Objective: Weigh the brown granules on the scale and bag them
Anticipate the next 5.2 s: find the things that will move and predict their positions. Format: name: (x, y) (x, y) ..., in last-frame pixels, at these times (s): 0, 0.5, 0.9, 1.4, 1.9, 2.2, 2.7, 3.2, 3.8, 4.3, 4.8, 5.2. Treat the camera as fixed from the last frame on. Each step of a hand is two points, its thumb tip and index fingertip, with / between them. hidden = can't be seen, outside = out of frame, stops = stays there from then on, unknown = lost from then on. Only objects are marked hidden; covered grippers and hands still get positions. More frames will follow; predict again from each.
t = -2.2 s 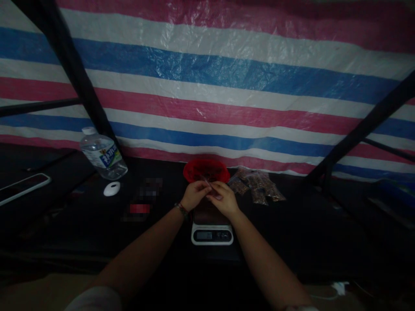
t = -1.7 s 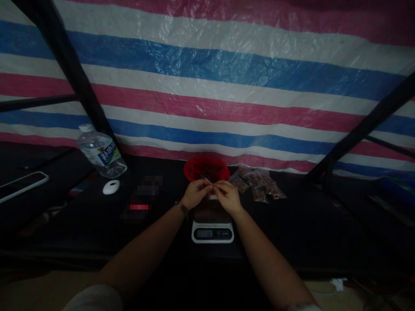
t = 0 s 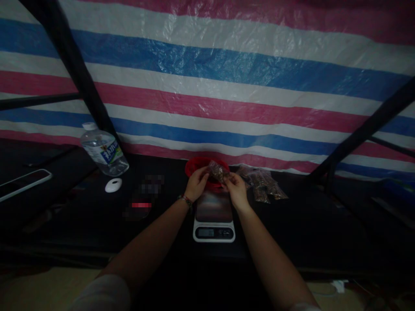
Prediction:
small clear zip bag: (217, 172) (213, 173) (209, 174) (206, 170) (209, 171) (218, 186) (264, 207) stops
small clear zip bag: (258, 178) (258, 178) (258, 178) (258, 178) (258, 178) (258, 178) (258, 178) (253, 178) (230, 167) (206, 174) (209, 182) (211, 184)
left hand: (207, 174)/(208, 167) (205, 173)/(207, 173) (204, 178)/(203, 166) (202, 179)/(204, 169) (204, 176)/(198, 163) (211, 184)/(212, 183) (205, 178)/(207, 179) (206, 180)/(208, 181) (207, 180)/(208, 175) (207, 177)/(205, 180) (211, 184)/(212, 185) (212, 185)/(213, 187)
right hand: (225, 178)/(226, 175) (223, 179)/(223, 174) (223, 171)/(222, 169) (220, 164)/(217, 164) (223, 171)/(225, 167) (225, 187)/(225, 183) (266, 198)/(269, 195) (254, 175)/(257, 174) (236, 171)/(238, 162) (220, 179)/(217, 176) (210, 188)/(206, 180) (215, 185)/(209, 184)

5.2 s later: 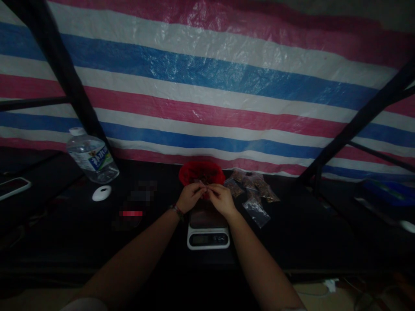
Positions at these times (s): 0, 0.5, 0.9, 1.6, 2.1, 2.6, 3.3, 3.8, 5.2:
small clear zip bag: (205, 189) (204, 187) (204, 181) (208, 182) (209, 181) (213, 179) (210, 180) (255, 188) (252, 221)
left hand: (206, 190)/(207, 192) (202, 189)/(202, 194) (195, 186)/(199, 184) (197, 187)/(201, 183) (199, 186)/(203, 185) (203, 187)/(208, 185) (199, 184)/(199, 174) (198, 183)/(200, 176) (199, 187)/(202, 183)
right hand: (209, 191)/(203, 189) (213, 188)/(211, 193) (213, 186)/(215, 173) (218, 182)/(215, 179) (221, 180)/(216, 176) (226, 178)/(224, 175) (218, 181)/(218, 177) (265, 195)/(263, 193) unknown

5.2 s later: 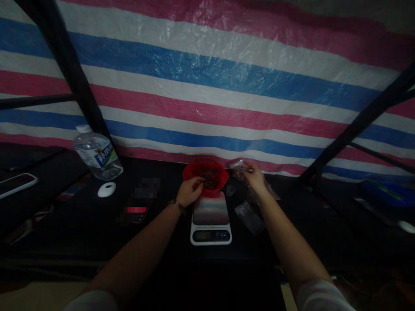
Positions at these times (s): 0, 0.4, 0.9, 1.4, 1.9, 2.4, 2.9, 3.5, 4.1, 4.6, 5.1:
small clear zip bag: hidden (216, 168) (209, 182) (204, 182) (207, 186) (209, 186) (206, 179) (212, 176) (210, 179) stops
left hand: (202, 185)/(205, 181) (209, 187)/(214, 180) (201, 181)/(202, 181) (204, 182)/(204, 182) (208, 186)/(208, 187) (206, 188)/(204, 192) (199, 183)/(199, 188) (201, 187)/(205, 183) (203, 186)/(207, 186) (202, 184)/(203, 172) (199, 179)/(198, 169)

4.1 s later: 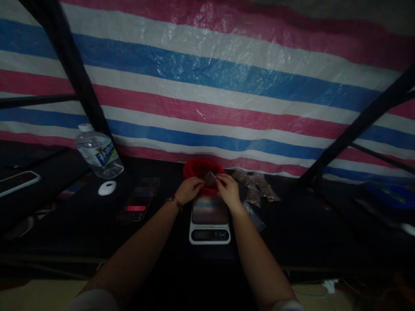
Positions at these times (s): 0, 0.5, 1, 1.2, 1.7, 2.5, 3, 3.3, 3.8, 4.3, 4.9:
small clear zip bag: (209, 179) (206, 178) (207, 179) (207, 178) (207, 177) (208, 177) (206, 179) (214, 199) (228, 214) (248, 212) (254, 212)
left hand: (202, 185)/(206, 185) (202, 183)/(203, 172) (199, 179)/(197, 168) (198, 177)/(195, 167) (199, 179)/(194, 165) (206, 188)/(204, 169) (201, 180)/(196, 167) (210, 191)/(211, 176) (219, 203)/(222, 188) (212, 194)/(216, 187) (213, 195)/(217, 193)
right hand: (219, 179)/(215, 176) (218, 180)/(216, 180) (218, 179)/(218, 177) (218, 178)/(217, 177) (217, 180)/(216, 179) (219, 179)/(218, 181) (216, 181)/(218, 178) (227, 193)/(227, 182) (236, 209)/(233, 199) (246, 218)/(252, 202) (250, 195)/(257, 190)

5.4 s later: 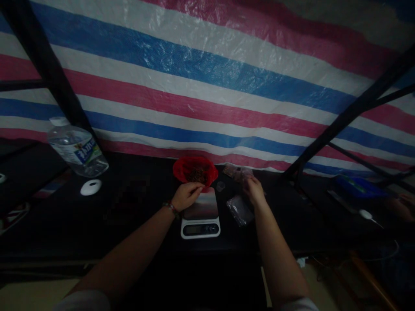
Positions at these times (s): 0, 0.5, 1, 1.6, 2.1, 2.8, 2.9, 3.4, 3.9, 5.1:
small clear zip bag: (225, 185) (201, 176) (197, 183) (201, 187) (197, 175) (197, 176) (199, 176) (200, 171) (198, 173) (206, 187)
left hand: (201, 189)/(205, 187) (195, 179)/(194, 182) (196, 182)/(198, 185) (199, 186)/(198, 191) (191, 185)/(192, 190) (185, 174)/(185, 173) (188, 175)/(187, 173) (188, 175)/(190, 170) (185, 179)/(186, 171) (199, 185)/(198, 171)

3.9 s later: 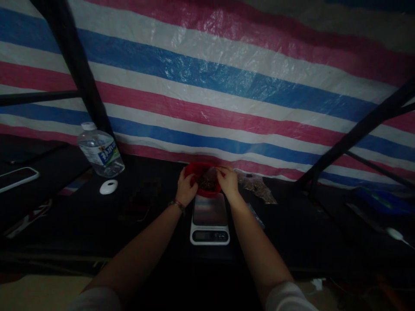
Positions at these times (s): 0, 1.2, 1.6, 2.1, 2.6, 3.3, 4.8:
small clear zip bag: (209, 177) (218, 192) (229, 200) (253, 205) (249, 218) stops
small clear zip bag: (257, 184) (257, 184) (257, 184) (257, 184) (257, 184) (258, 184) (207, 186)
left hand: (195, 183)/(196, 175) (210, 190)/(208, 176) (217, 198)/(217, 183) (215, 200)/(220, 188) (214, 198)/(218, 190) (213, 197)/(218, 191) (207, 186)/(207, 188)
right hand: (218, 170)/(214, 168) (227, 192)/(226, 190) (240, 195)/(237, 194) (257, 204)/(258, 199) (238, 224)/(239, 208) (261, 194)/(259, 184) (207, 192)/(205, 185)

